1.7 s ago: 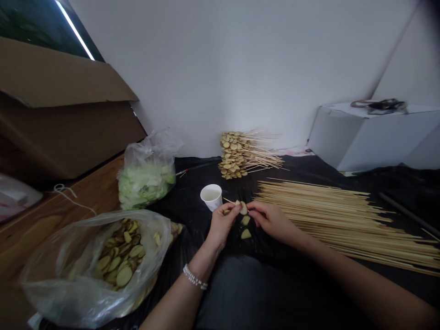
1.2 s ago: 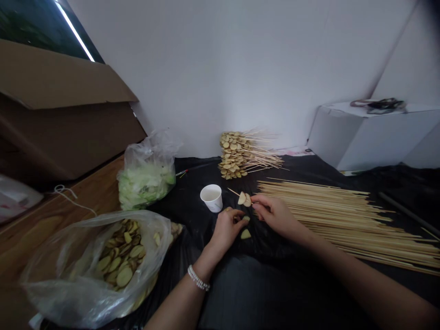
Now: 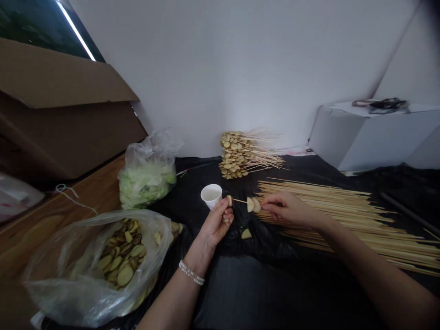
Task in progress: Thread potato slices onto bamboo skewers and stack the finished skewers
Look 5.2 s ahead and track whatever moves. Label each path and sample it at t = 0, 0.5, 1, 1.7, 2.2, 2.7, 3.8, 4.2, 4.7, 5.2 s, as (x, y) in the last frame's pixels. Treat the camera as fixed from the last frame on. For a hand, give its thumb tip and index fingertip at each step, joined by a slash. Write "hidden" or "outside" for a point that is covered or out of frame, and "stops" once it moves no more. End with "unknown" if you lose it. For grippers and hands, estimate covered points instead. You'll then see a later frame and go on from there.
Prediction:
half-round potato slice: (246, 234) (246, 234) (246, 234) (245, 233) (245, 232) (242, 214) (232, 203) (233, 207) stops
few loose potato slices: (226, 220) (226, 220) (231, 215) (230, 216) (237, 226) hidden (225, 219) (225, 221) (227, 222) (229, 223)
left hand: (230, 200)/(229, 199) (232, 201)/(230, 200) (249, 218)/(242, 219) (248, 220)/(246, 221) (250, 239)/(249, 230) (243, 212)/(241, 213) (231, 202)/(230, 199) (233, 203)/(232, 199) (238, 208)/(233, 204) (235, 202)/(235, 203)
right hand: (263, 208)/(263, 215) (264, 209)/(264, 217) (264, 207)/(263, 214) (263, 206)/(262, 213) (262, 207)/(263, 214) (261, 205)/(262, 213) (264, 209)/(263, 216) (267, 210)/(266, 218) (267, 214)/(270, 223) (267, 212)/(269, 220)

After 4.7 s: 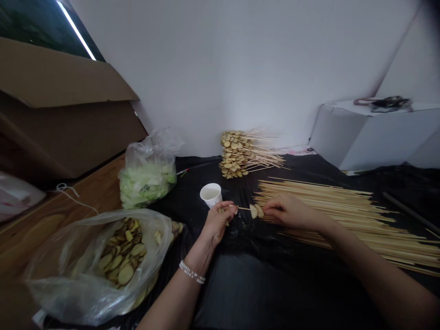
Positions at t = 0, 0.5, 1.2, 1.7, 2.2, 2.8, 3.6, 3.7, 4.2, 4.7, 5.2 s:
bamboo skewer with potato slices: (258, 211) (257, 208) (250, 210) (250, 213) (249, 213) (248, 212) (246, 211) (246, 213) (245, 212) stops
left hand: (238, 207)/(233, 204) (235, 202)/(235, 202) (234, 202)/(234, 202) (234, 203)/(235, 203) (235, 202)/(236, 203) (235, 202)/(236, 203) (235, 202)/(237, 203) (236, 202)/(238, 204) (235, 202)/(237, 204) (237, 203)/(239, 205) (241, 204)/(243, 206)
right hand: (267, 213)/(270, 222) (267, 212)/(269, 219) (260, 213)/(259, 222) (258, 216)/(257, 225) (256, 216)/(256, 226) (256, 216)/(255, 225) (254, 215)/(252, 224) stops

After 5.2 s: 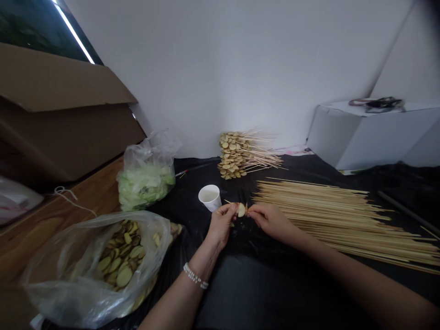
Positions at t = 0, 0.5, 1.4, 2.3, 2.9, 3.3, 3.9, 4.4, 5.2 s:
bamboo skewer with potato slices: (243, 210) (243, 211) (247, 214) (245, 210) (247, 212) (250, 202) (251, 202) (249, 210) (242, 212)
half-round potato slice: (234, 206) (234, 206) (239, 210) (232, 205) (238, 207) (245, 200) (246, 199) (243, 208) (240, 210)
few loose potato slices: hidden hidden hidden hidden hidden (233, 219) (238, 211) (234, 212) (233, 215)
left hand: (239, 204)/(241, 206) (243, 207)/(244, 212) (250, 210)/(251, 216) (242, 205)/(241, 211) (247, 209)/(246, 215) (232, 205)/(238, 200) (238, 215)/(238, 200) (229, 206)/(236, 197) (220, 196)/(238, 196)
right hand: (250, 213)/(251, 222) (248, 216)/(248, 221) (253, 220)/(251, 217) (253, 218)/(246, 205) (248, 217)/(241, 209) (252, 207)/(248, 203) (253, 207)/(248, 203) (255, 213)/(245, 210) (255, 216)/(244, 214)

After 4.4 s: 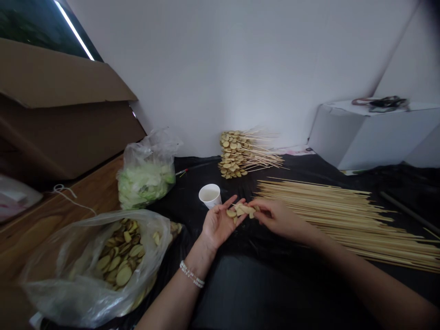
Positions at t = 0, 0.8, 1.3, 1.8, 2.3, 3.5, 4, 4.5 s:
left hand: (229, 205)/(236, 196) (221, 196)/(238, 196) (234, 200)/(237, 205) (234, 205)/(234, 204) (230, 202)/(231, 202) (233, 204)/(233, 203) (237, 205)/(236, 206) (239, 206)/(238, 207)
right hand: (256, 213)/(246, 210) (256, 216)/(245, 214) (262, 213)/(248, 205) (260, 209)/(248, 206) (257, 212)/(250, 215) (255, 215)/(249, 218) (254, 217)/(249, 221) (253, 219)/(249, 223)

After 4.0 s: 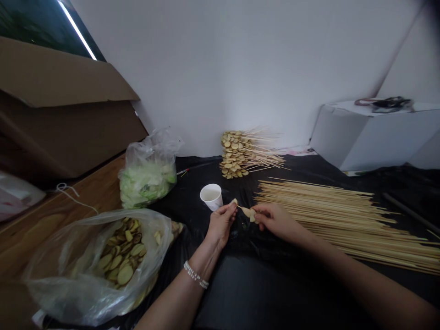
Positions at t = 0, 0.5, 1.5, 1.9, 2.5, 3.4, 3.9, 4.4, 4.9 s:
bamboo skewer with potato slices: (250, 214) (249, 214) (247, 208) (245, 211) (244, 210) (247, 200) (252, 176) (244, 130) (239, 131)
half-round potato slice: (246, 212) (246, 212) (241, 205) (239, 208) (239, 207) (241, 198) (247, 175) hidden hidden
left hand: (238, 205)/(237, 206) (240, 206)/(239, 207) (232, 201)/(232, 203) (233, 202)/(232, 203) (236, 202)/(235, 205) (231, 199)/(237, 203) stops
right hand: (255, 217)/(250, 221) (254, 219)/(250, 223) (259, 213)/(262, 223) (258, 215)/(260, 224) (256, 216)/(258, 223) (260, 206)/(258, 211) (264, 180)/(261, 183) (250, 132)/(248, 133) (243, 135)/(242, 133)

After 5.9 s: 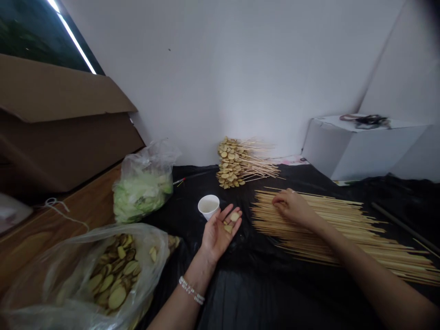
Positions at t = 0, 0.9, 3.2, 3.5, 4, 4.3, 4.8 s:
few loose potato slices: (231, 222) (225, 228) hidden hidden hidden hidden hidden
handful of potato slices: hidden hidden hidden hidden (126, 276) (126, 275) (122, 247)
left hand: (222, 210)/(232, 206) (226, 212)/(234, 209) (117, 305)/(136, 269) (118, 308)/(136, 273) (120, 306)/(136, 268) (129, 285)/(137, 266) (136, 233)/(137, 227)
right hand: (276, 204)/(273, 207) (277, 204)/(273, 205) (268, 216)/(267, 217) (268, 216)/(267, 216) (268, 216)/(267, 216) (267, 215)/(267, 217) (265, 214)/(266, 217)

